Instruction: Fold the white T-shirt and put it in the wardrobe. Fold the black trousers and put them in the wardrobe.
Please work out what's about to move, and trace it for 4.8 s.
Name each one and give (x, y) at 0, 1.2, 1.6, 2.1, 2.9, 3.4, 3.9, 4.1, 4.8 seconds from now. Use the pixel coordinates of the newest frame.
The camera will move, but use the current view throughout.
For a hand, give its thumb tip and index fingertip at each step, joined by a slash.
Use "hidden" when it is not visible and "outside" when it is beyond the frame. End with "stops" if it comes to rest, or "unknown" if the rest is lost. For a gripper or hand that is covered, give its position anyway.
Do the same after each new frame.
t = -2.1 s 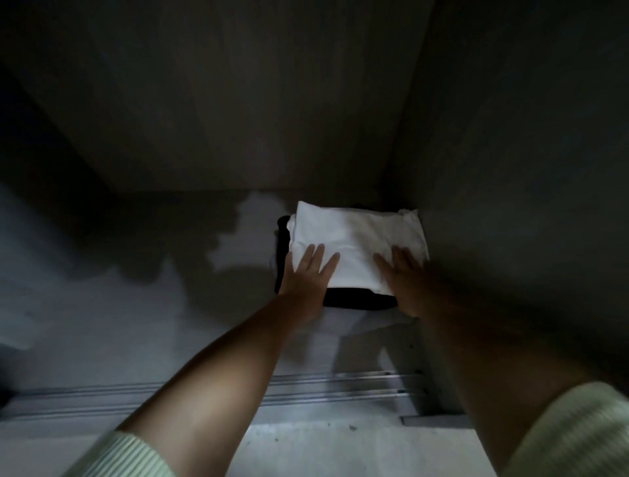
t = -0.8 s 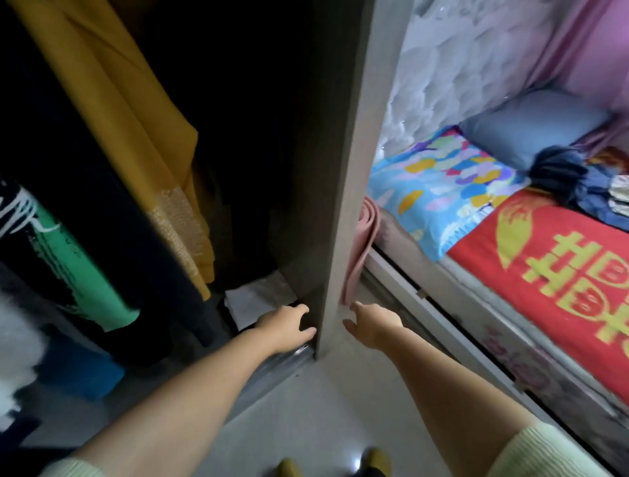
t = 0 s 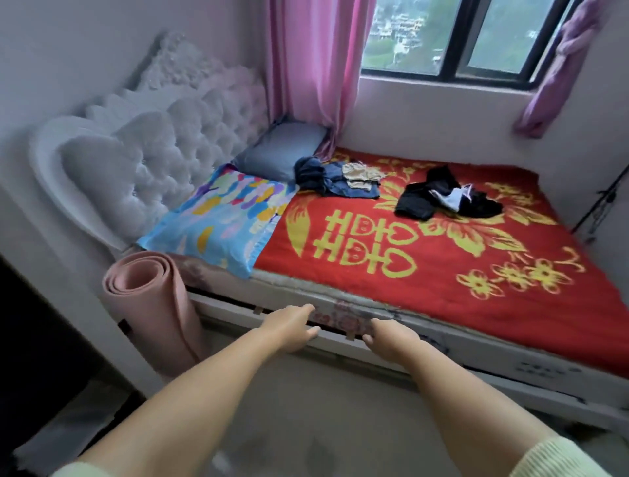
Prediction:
black trousers: (418, 200) (418, 200) (418, 200) (418, 200) (422, 203) (418, 221) (408, 196) (410, 183) (428, 149)
left hand: (319, 323)/(313, 305) (402, 225)/(401, 222) (414, 225)/(409, 224) (400, 234)/(396, 227) (396, 239)/(393, 233) (394, 244)/(394, 247) (417, 200)/(396, 187) (410, 180)/(407, 165) (417, 112)/(414, 113)
right hand: (365, 333)/(374, 330) (439, 249)/(443, 256) (443, 230)/(443, 237) (418, 216)/(418, 217) (419, 217)/(413, 214) (407, 241)/(405, 244) (407, 181)/(410, 190) (416, 159)/(415, 171) (497, 138)/(499, 137)

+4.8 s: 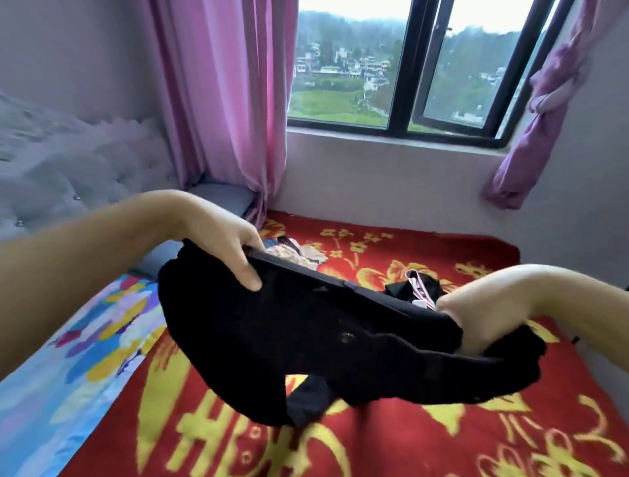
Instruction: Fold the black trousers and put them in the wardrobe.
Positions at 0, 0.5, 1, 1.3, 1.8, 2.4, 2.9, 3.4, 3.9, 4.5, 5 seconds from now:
black trousers: (314, 334) (338, 173) (305, 183) (289, 265) (290, 283) (278, 302) (206, 179) (255, 273) (307, 421) (302, 440) (322, 461)
left hand: (256, 293)/(253, 290) (272, 93)/(259, 104) (251, 102)/(237, 120) (231, 175)/(222, 193) (277, 209)/(280, 214) (298, 232)/(287, 187) (146, 155)/(153, 165) (236, 276)/(243, 256) outside (376, 435)/(376, 409) (393, 460)/(387, 433)
right hand: (454, 361)/(460, 354) (454, 117)/(456, 94) (423, 141)/(420, 119) (382, 184)/(402, 198) (303, 208)/(304, 219) (296, 184)/(297, 183) outside (371, 211)/(364, 213) outside (443, 460)/(452, 476) outside/(512, 457)

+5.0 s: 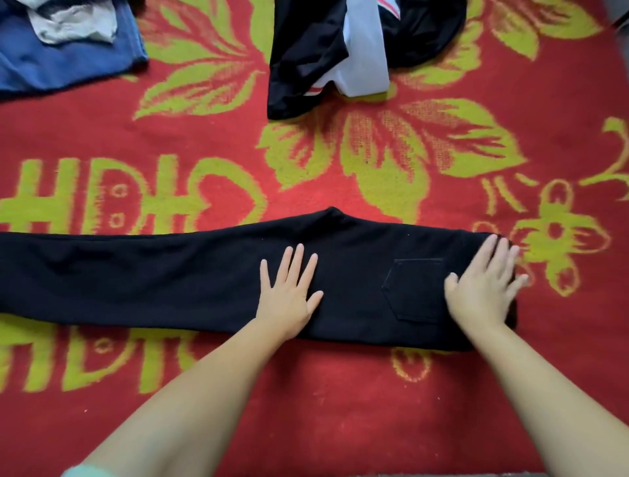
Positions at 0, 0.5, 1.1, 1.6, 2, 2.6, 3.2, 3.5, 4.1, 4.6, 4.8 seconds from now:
black trousers: (255, 275) (255, 275) (255, 276) (244, 265) (239, 267) (253, 279) (321, 275) (334, 280) (352, 276) (380, 274) (375, 279)
left hand: (319, 291)/(311, 254) (176, 290)/(175, 261) outside outside outside outside (69, 276)/(50, 254) (117, 285)/(86, 269) (168, 274)/(164, 249) (249, 277)/(229, 258) (249, 279)/(230, 273)
right hand: (452, 278)/(491, 241) (229, 266)/(235, 237) (96, 244)/(113, 233) (65, 232)/(84, 226) (15, 234)/(39, 232) (70, 308)/(87, 274) (179, 263)/(190, 261) (180, 306)/(202, 275) (144, 247)/(154, 254) (341, 275)/(357, 259) (332, 293)/(351, 257)

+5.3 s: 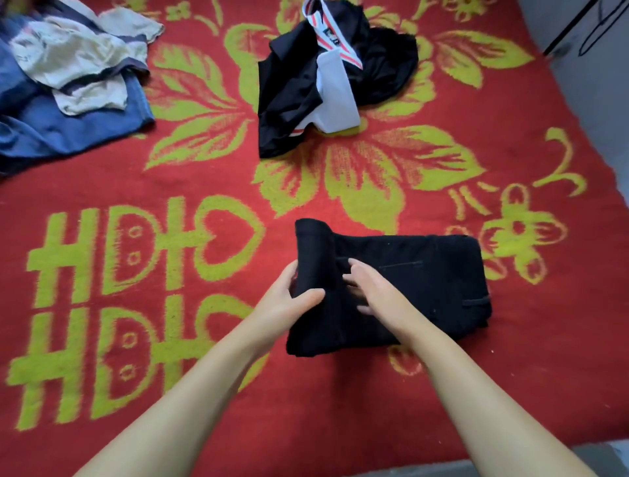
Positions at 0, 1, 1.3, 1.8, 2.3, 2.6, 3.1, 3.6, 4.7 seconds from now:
black trousers: (388, 290) (429, 279) (428, 278) (411, 264) outside hidden hidden hidden outside
left hand: (326, 291)/(320, 259) (398, 326)/(416, 283) (397, 320)/(417, 279) (358, 292)/(376, 249) outside outside unknown
right hand: (344, 264)/(342, 254) (460, 356)/(433, 295) (463, 330)/(434, 286) (452, 332)/(418, 280) (111, 435)/outside outside unknown

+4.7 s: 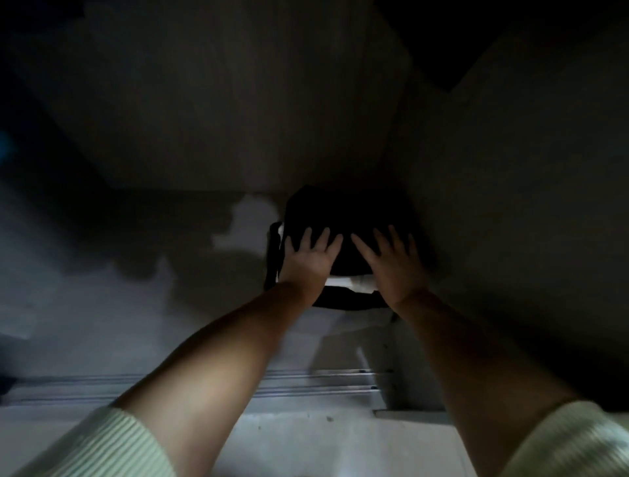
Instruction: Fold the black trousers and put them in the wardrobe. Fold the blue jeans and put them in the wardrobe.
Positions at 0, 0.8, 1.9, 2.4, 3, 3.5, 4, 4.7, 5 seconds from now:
black trousers: (344, 231) (349, 250) (349, 250) (349, 250) hidden hidden hidden hidden hidden
left hand: (323, 262)/(338, 230) (332, 290)/(341, 246) unknown
right hand: (370, 267)/(355, 230) (370, 294)/(364, 257) unknown

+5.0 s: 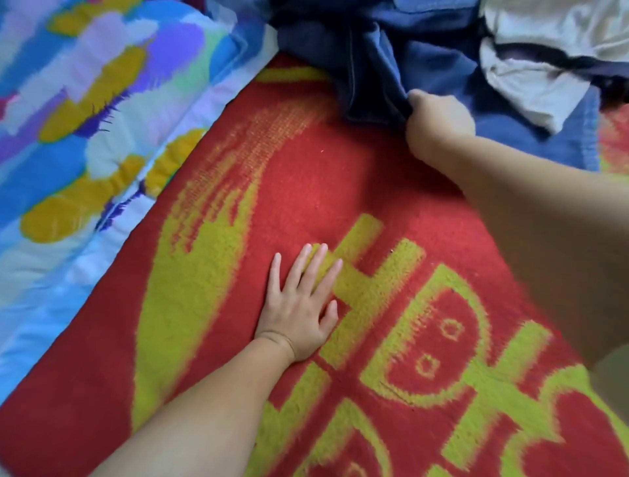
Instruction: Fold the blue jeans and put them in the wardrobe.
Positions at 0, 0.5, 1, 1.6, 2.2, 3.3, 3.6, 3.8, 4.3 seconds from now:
blue jeans: (432, 64) (384, 199) (462, 369) outside hidden hidden hidden hidden hidden
left hand: (332, 298)/(334, 257) (333, 292)/(322, 260) outside unknown
right hand: (420, 118)/(411, 109) (425, 392)/(413, 392) outside unknown

